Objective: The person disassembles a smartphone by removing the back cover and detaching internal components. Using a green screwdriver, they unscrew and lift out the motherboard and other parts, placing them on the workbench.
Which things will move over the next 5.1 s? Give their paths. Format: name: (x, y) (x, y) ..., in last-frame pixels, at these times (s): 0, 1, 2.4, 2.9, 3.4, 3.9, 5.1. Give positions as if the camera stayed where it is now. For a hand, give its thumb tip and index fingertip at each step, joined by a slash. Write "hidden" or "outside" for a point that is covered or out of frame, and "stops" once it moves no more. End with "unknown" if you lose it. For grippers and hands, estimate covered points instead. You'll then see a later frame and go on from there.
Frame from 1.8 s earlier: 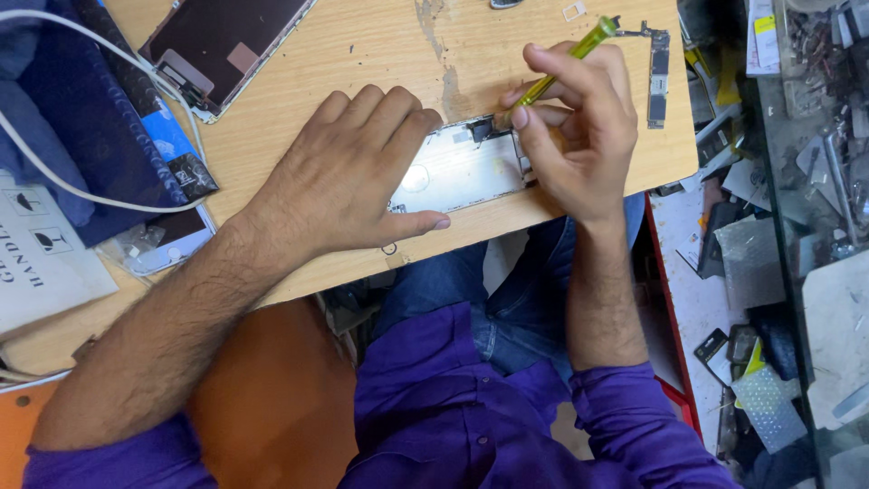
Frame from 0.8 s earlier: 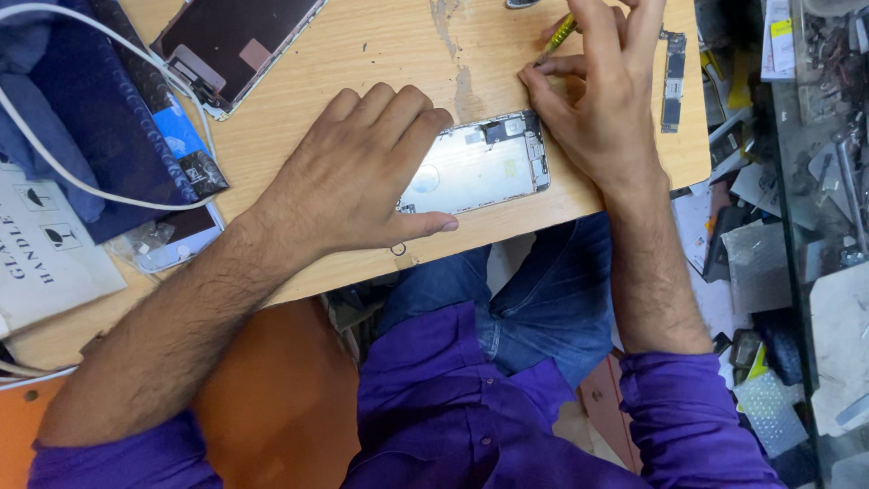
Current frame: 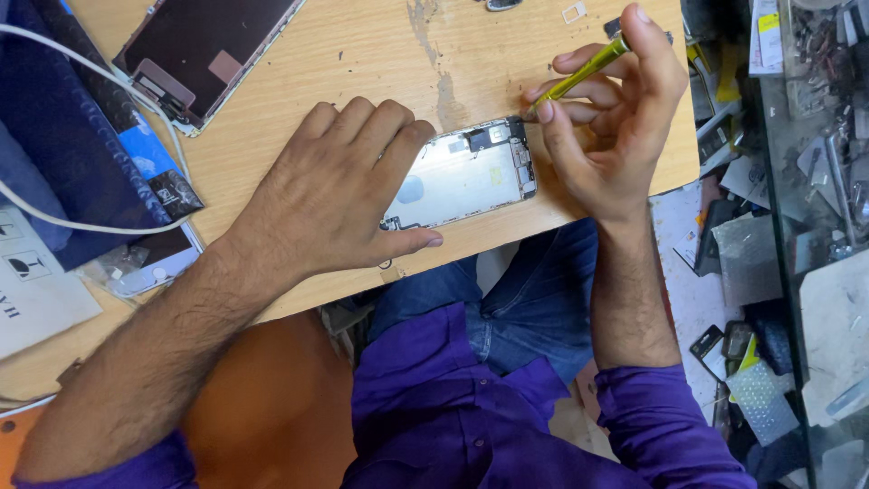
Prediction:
green precision screwdriver: (581, 73) (549, 102) (596, 73) (550, 16) (579, 10) (605, 88) (546, 118)
right hand: (550, 100)/(639, 17) (541, 116)/(570, 74) (556, 80)/(663, 6) (521, 55)/outside (530, 59)/outside (561, 116)/(673, 58) (536, 128)/(579, 81)

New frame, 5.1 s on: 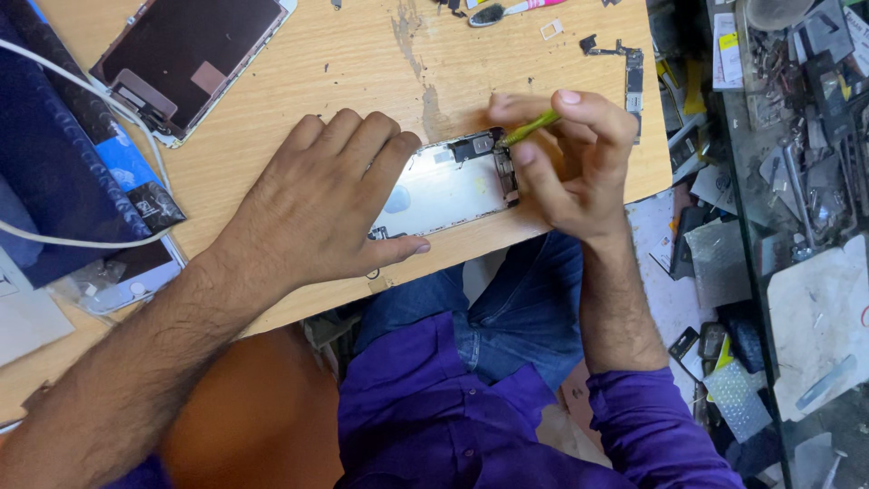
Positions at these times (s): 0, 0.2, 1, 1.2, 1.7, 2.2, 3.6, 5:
green precision screwdriver: (532, 126) (525, 122) (536, 121) (531, 126) (568, 30) (530, 38) (588, 74) (562, 130)
right hand: (522, 136)/(563, 91) (521, 137)/(556, 98) (527, 130)/(560, 86) (520, 139)/(549, 91) (566, 39)/outside (509, 68)/outside (546, 104)/(663, 54) (529, 132)/(605, 108)

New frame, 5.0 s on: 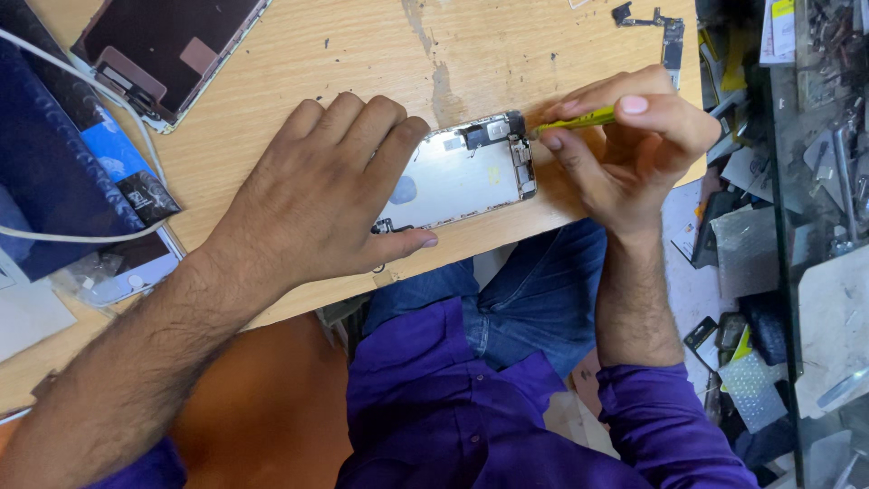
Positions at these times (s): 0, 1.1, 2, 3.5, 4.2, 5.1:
green precision screwdriver: (584, 120) (567, 111) (564, 109) (566, 9) (642, 24) (606, 109)
left hand: (429, 244)/(404, 131) (426, 245)/(404, 130) (427, 242)/(411, 128) (429, 245)/(406, 132) (427, 253)/(406, 134) (455, 256)/(441, 149)
right hand: (547, 120)/(636, 97) (545, 129)/(615, 85) (557, 117)/(596, 67) (542, 38)/outside (630, 32)/outside (566, 131)/(611, 92)

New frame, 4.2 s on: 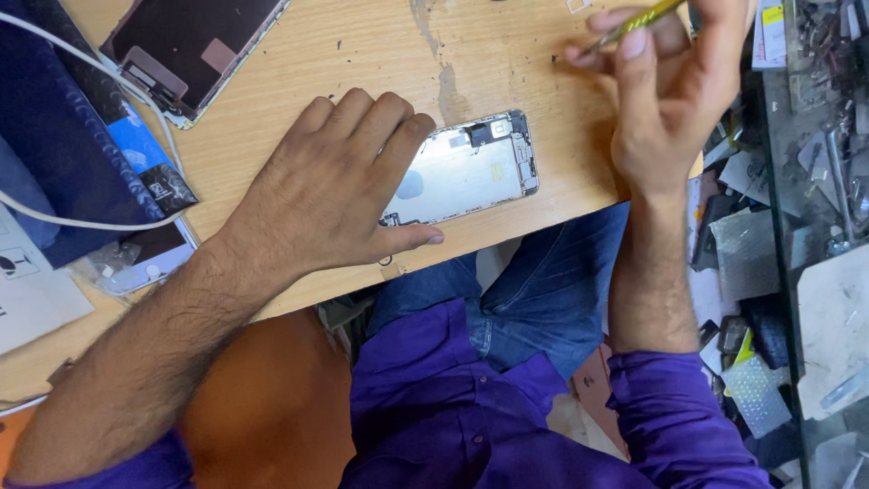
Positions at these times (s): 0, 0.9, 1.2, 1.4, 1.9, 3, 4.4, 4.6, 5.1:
green precision screwdriver: (641, 20) (607, 103) (607, 104) (606, 104) (593, 97) (556, 111) (546, 116) (544, 117) (611, 100)
left hand: (433, 245)/(413, 128) (460, 247)/(446, 142) (453, 250)/(455, 148) (449, 257)/(454, 148) (448, 253)/(453, 141) (447, 251)/(450, 140) stops
right hand: (629, 29)/outside (568, 125)/(611, 87) (566, 127)/(611, 88) (567, 126)/(611, 86) (548, 120)/(669, 69) (524, 131)/(586, 91) (527, 125)/(590, 90) (539, 131)/(582, 89) (575, 100)/(698, 61)

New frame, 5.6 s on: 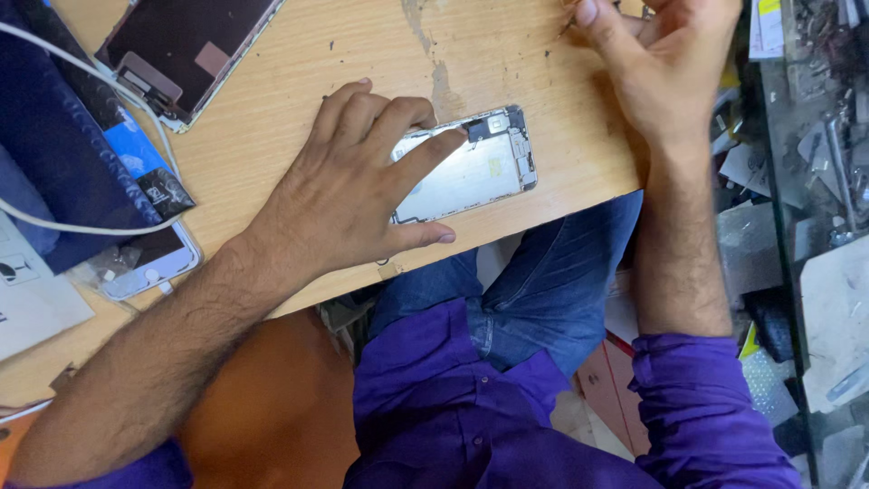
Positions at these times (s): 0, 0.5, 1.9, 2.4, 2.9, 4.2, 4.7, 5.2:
green precision screwdriver: (573, 16) (583, 13) hidden hidden hidden (570, 121) (557, 112) (561, 112)
right hand: (596, 8)/outside (547, 40)/outside (575, 56)/(575, 34) unknown

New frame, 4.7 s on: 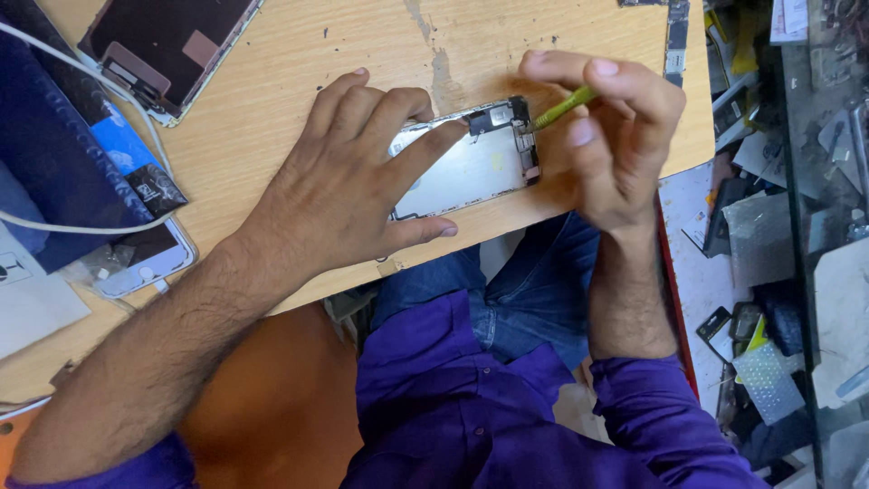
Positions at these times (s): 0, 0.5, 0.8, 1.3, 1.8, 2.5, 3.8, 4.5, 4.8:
green precision screwdriver: (565, 106) (569, 105) (583, 103) (714, 39) (619, 20) (646, 91) (580, 140) (583, 134) (572, 132)
right hand: (556, 123)/(603, 76) (548, 116)/(608, 75) (556, 114)/(613, 67) (676, 48)/outside (573, 50)/outside (613, 107)/(717, 65) (571, 140)/(611, 118) (553, 144)/(607, 112) (564, 137)/(609, 110)

